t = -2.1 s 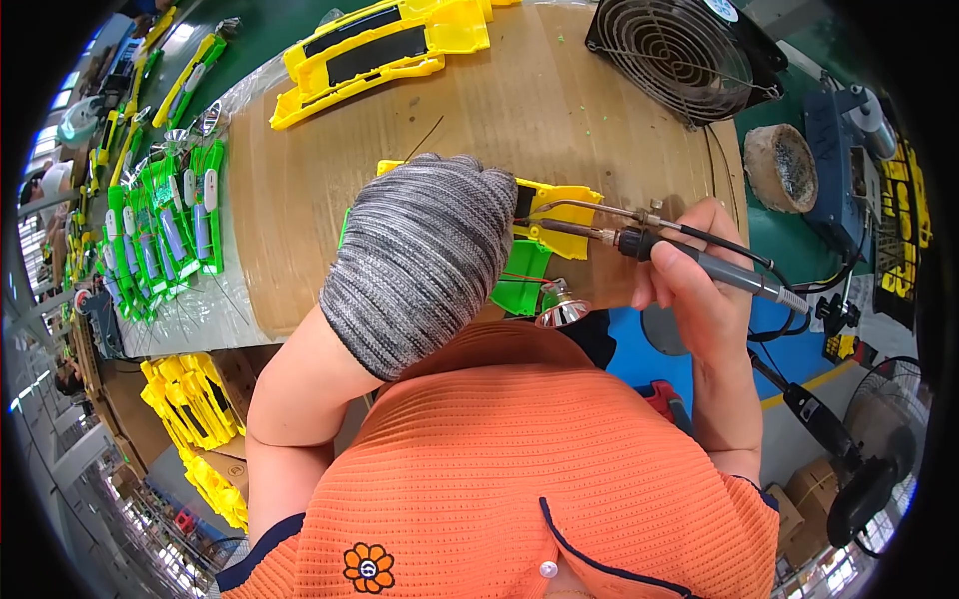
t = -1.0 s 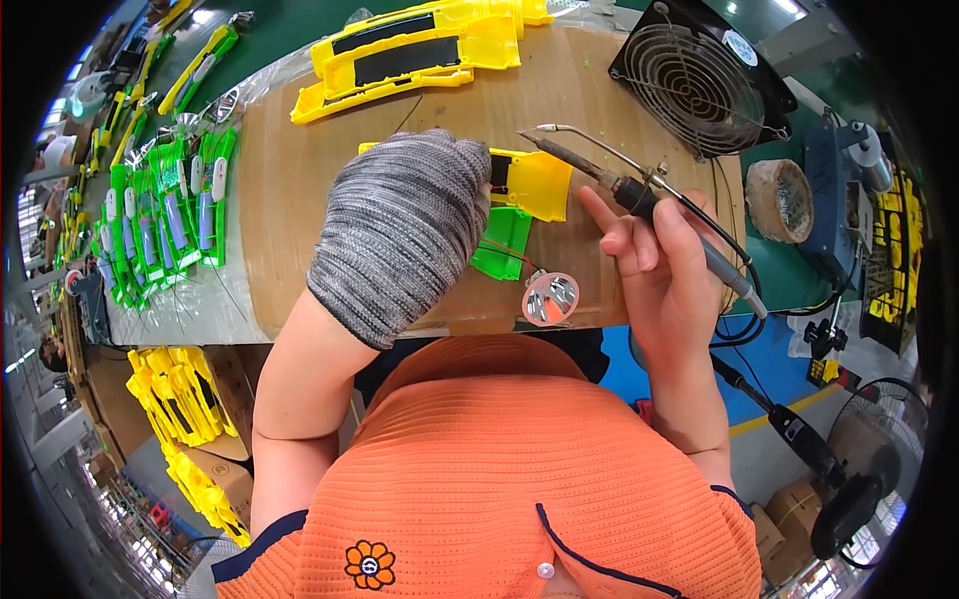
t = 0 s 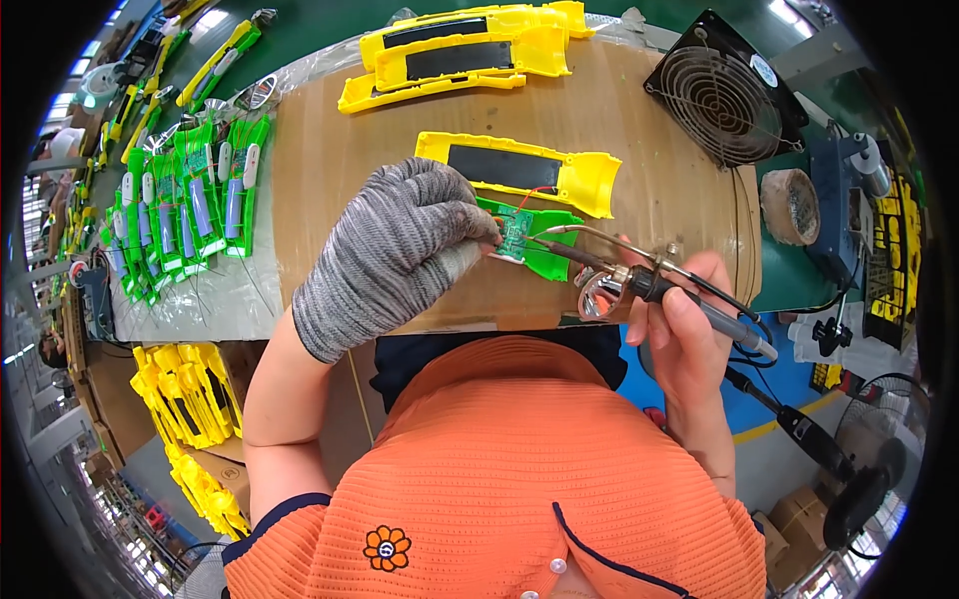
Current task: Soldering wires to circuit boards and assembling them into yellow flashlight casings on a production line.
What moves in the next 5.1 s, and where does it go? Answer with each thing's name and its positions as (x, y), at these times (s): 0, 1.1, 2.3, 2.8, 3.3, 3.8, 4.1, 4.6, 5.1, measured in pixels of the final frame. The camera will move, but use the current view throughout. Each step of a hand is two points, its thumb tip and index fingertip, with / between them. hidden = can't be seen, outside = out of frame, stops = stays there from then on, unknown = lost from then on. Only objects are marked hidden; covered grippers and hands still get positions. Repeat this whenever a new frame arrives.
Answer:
soldering iron with solder feed tube: (656, 288) (628, 306) (709, 248) (706, 257) (709, 246) (714, 244) (713, 241) (729, 283) (623, 291)
yellow casing with black panel: (514, 169) (514, 169) (497, 152) outside outside stops
green casing with circuit board and battery: (517, 237) (530, 240) (515, 193) outside (281, 42) stops
yellow casing with black panel: (468, 58) (468, 58) (468, 58) (468, 58) (486, 102) (467, 194) stops
green casing with circuit board and battery: hidden hidden hidden hidden (236, 144) (234, 163) (325, 165) (451, 261) (468, 261)
left hand: (481, 254)/(490, 234) (478, 249)/(484, 232) (415, 204)/(458, 121) outside (425, 97)/(428, 79) (264, 187)/(238, 174) (327, 214)/(313, 167) (449, 299)/(458, 281) (462, 273)/(460, 260)
right hand: (670, 294)/(684, 283) (621, 310)/(650, 299) (718, 257)/(720, 262) (718, 267)/(720, 274) (722, 249)/(721, 265) (729, 255)/(725, 266) (728, 248)/(727, 263) (748, 292)/(744, 297) (637, 290)/(656, 279)

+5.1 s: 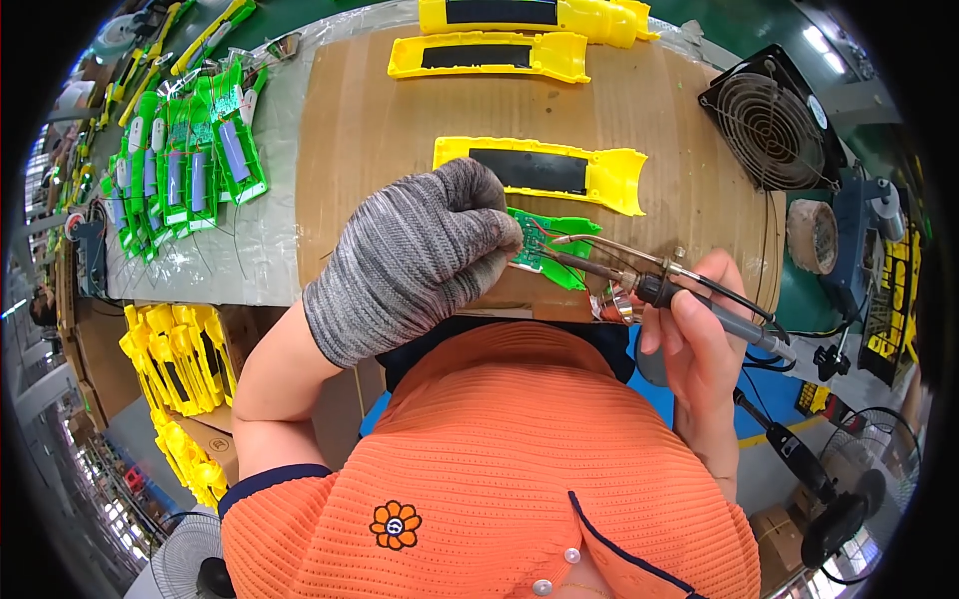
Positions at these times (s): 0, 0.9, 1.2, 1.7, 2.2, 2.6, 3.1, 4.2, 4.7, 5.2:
soldering iron with solder feed tube: (664, 294) (649, 279) (698, 273) (722, 264) (722, 259) (693, 220) (685, 243) (682, 240) (724, 247) (720, 259)
yellow casing with black panel: (538, 172) (538, 172) (538, 172) (538, 172) (538, 172) (577, 184) (608, 204) (603, 208) (610, 213) (611, 214)
green casing with circuit board and battery: (536, 244) (538, 244) (538, 245) (556, 247) (589, 273) stops
left hand: (508, 255)/(509, 241) (495, 246)/(504, 229) (500, 246)/(506, 230) (524, 258)/(531, 231) (581, 295)/(606, 288) (492, 192)/(490, 174) (527, 185)/(536, 178) (523, 185)/(535, 181) (523, 182)/(532, 177) (536, 249)/(553, 223)
right hand: (679, 294)/(695, 285) (659, 278)/(674, 274) (719, 273)/(724, 268) (743, 263)/(743, 273) (749, 262)/(743, 267) (700, 220)/(708, 216) (691, 243)/(702, 239) (689, 235)/(697, 238) (739, 249)/(743, 250) (735, 261)/(740, 263)

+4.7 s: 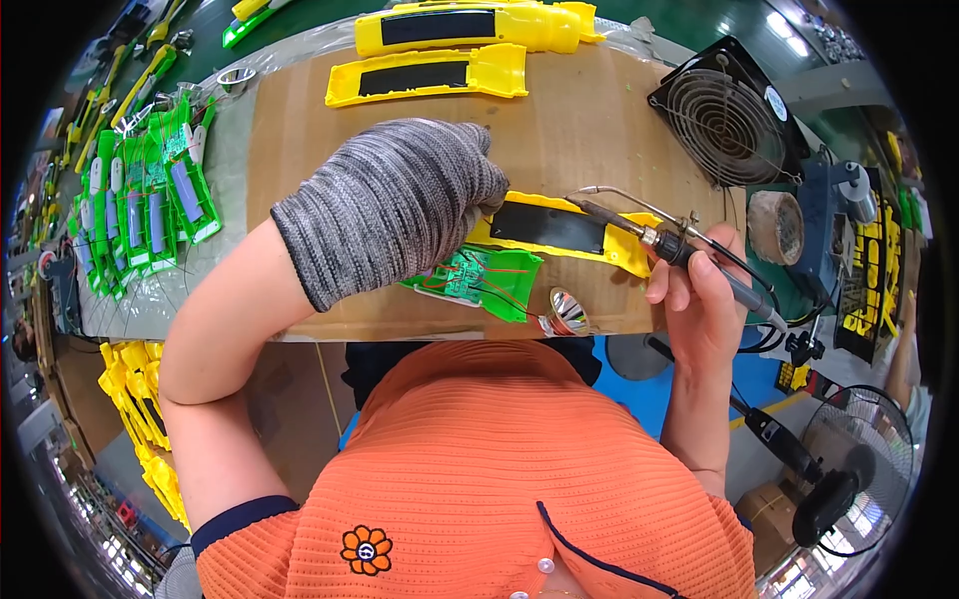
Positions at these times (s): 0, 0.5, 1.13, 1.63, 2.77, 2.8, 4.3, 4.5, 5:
soldering iron with solder feed tube: (679, 252) (675, 265) (689, 267) (680, 260) (690, 255) (689, 256) (688, 238) (691, 246) (638, 289)
yellow casing with black panel: (554, 229) (557, 230) (565, 231) (501, 173) stops
green casing with circuit board and battery: (474, 279) (474, 279) (474, 279) (474, 279) (474, 279) (474, 279) (474, 279) (462, 231) (504, 233)
left hand: (465, 204)/(474, 197) (480, 273)/(494, 246) (530, 248)/(528, 226) (517, 248)/(514, 234) (533, 247)/(529, 233) (536, 244)/(531, 229) (314, 274)/(350, 250) (344, 277)/(376, 267) (463, 256)/(476, 239)
right hand: (694, 253)/(699, 253) (691, 266)/(697, 267) (708, 265)/(704, 273) (683, 253)/(695, 251) (701, 253)/(708, 251) (707, 253)/(711, 252) (713, 243)/(706, 253) (712, 249)/(706, 261) (656, 293)/(664, 282)

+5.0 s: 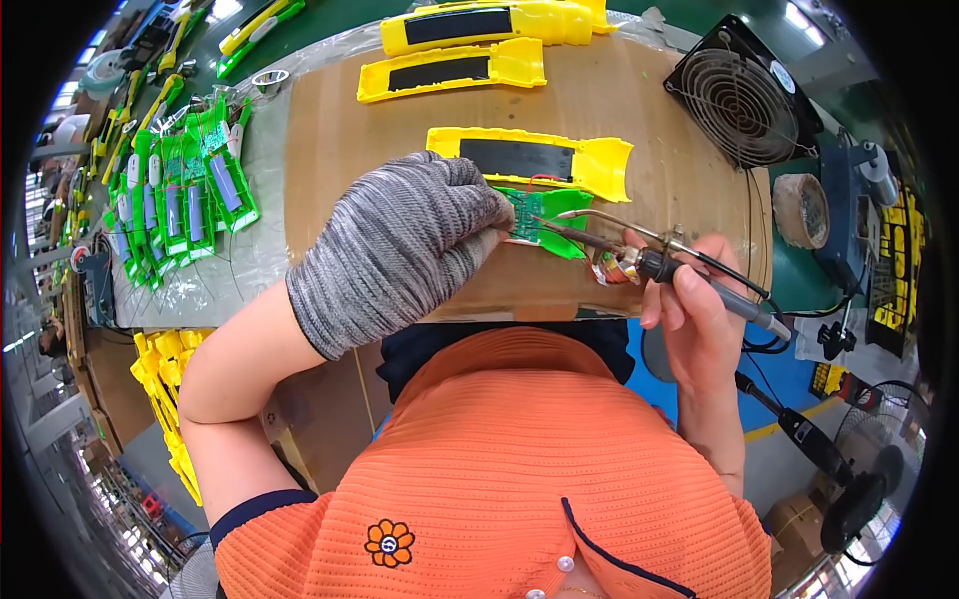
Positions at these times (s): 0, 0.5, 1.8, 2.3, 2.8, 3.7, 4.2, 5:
soldering iron with solder feed tube: (664, 268) (645, 270) (727, 234) (724, 229) (721, 234) (730, 225) (757, 265) (636, 260)
yellow casing with black panel: (526, 159) (526, 159) (544, 169) outside outside outside hidden hidden
green casing with circuit board and battery: (532, 217) (539, 217) (516, 225) outside (310, 7) stops
yellow casing with black panel: (450, 72) (450, 72) (450, 72) (450, 72) (480, 70) (496, 151) stops
green casing with circuit board and battery: (225, 177) (225, 177) (225, 177) (225, 177) (225, 177) (220, 156) (470, 220) (497, 225)
left hand: (492, 236)/(504, 219) (489, 224)/(495, 210) (464, 191)/(505, 132) outside (450, 104)/(462, 66) (249, 171)/(210, 166) (436, 246)/(450, 204) (464, 231)/(476, 213)
right hand: (681, 271)/(689, 262) (656, 273)/(668, 266) (745, 241)/(744, 245) (739, 235)/(742, 244) (737, 242)/(739, 247) (745, 231)/(745, 247) (780, 281)/(778, 282) (648, 259)/(666, 248)

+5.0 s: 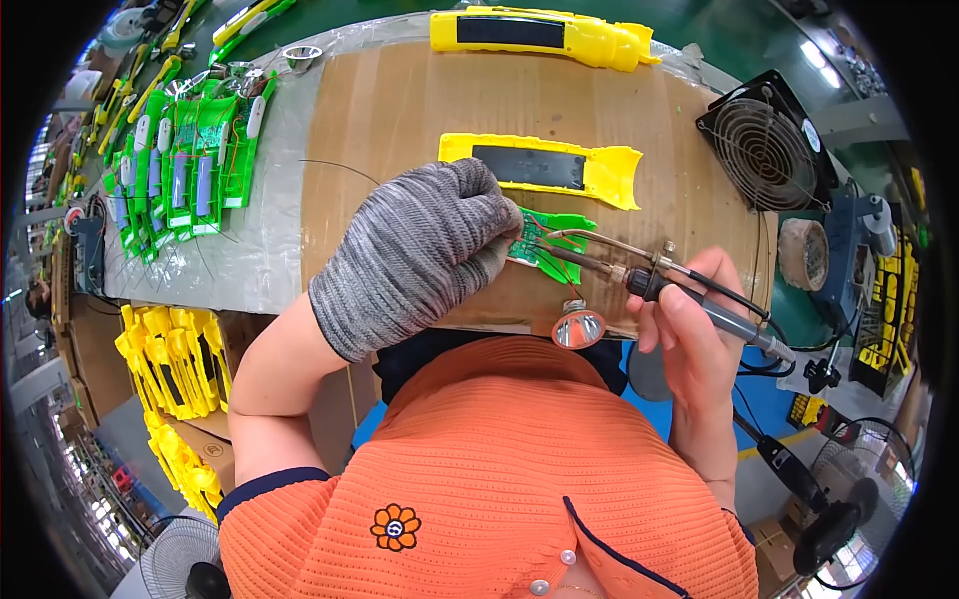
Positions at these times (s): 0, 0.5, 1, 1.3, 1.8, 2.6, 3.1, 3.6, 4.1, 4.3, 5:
soldering iron with solder feed tube: (656, 288) (640, 277) (642, 273) (707, 259) (734, 268) (684, 225) (684, 246) (683, 243) (672, 247) stops
yellow casing with black panel: (538, 168) (538, 168) (538, 168) (538, 168) (538, 168) (576, 193) (601, 216) stops
green casing with circuit board and battery: (535, 241) (536, 241) (536, 240) (536, 242) (566, 244) (512, 248) stops
left hand: (494, 241)/(511, 225) (491, 243)/(508, 220) (489, 241)/(505, 223) (488, 242)/(505, 222) (531, 252)/(547, 225) (495, 193)/(499, 182) (531, 195)/(537, 188) (536, 198)/(538, 186) (533, 193)/(538, 184) (532, 194)/(538, 184) (522, 196)/(531, 187)
right hand: (668, 289)/(684, 279) (647, 278)/(666, 268) (653, 272)/(667, 266) (728, 258)/(729, 260) (756, 269)/(751, 277) (692, 219)/(699, 221) (696, 240)/(701, 241) (696, 241)/(700, 237) (678, 244)/(689, 240) stops

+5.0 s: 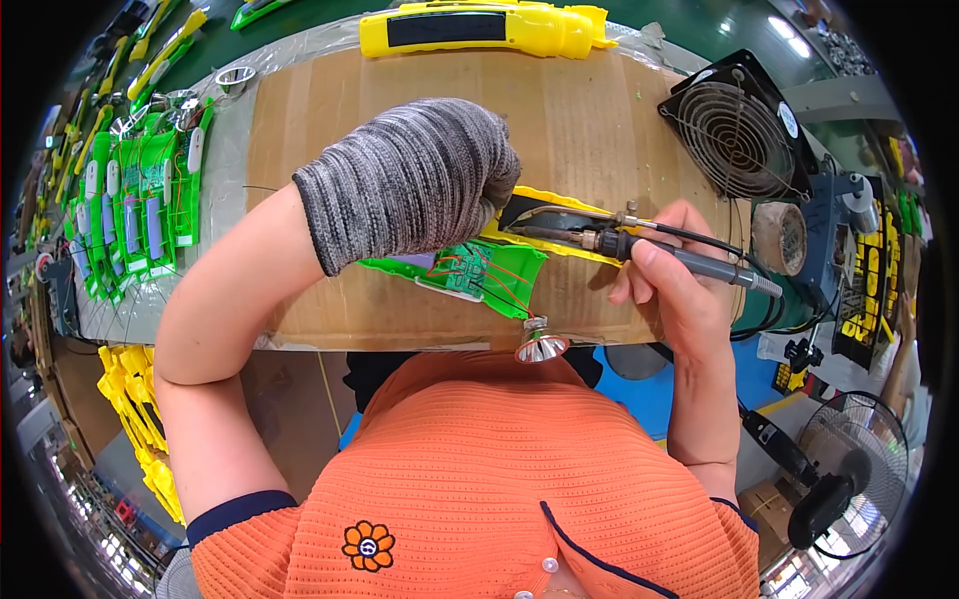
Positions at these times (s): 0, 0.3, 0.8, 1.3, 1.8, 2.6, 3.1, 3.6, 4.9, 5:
soldering iron with solder feed tube: (634, 247) (645, 247) (687, 251) (687, 263) (678, 266) (682, 280) (673, 277) (694, 276) (656, 325) (645, 329)
yellow casing with black panel: (551, 223) (555, 223) (563, 226) (566, 224) (559, 222) (581, 237) stops
green casing with circuit board and battery: (458, 267) (458, 267) (458, 267) (458, 267) (458, 267) (458, 267) (458, 267) (458, 267) (497, 264) (499, 263)
left hand: (470, 205)/(480, 195) (471, 205)/(479, 196) (472, 201)/(480, 194) (482, 197)/(485, 186) (483, 264)/(493, 250) (541, 239)/(539, 226) (531, 236)/(524, 224) (537, 236)/(531, 225) (422, 258)/(436, 235) (449, 277)/(463, 258)
right hand: (641, 245)/(652, 240) (657, 242)/(664, 239) (702, 254)/(704, 251) (703, 264)/(706, 264) (697, 270)/(695, 273) (689, 281)/(700, 274) (677, 278)/(689, 275) (704, 283)/(704, 284) (674, 332)/(678, 321) (665, 335)/(671, 323)

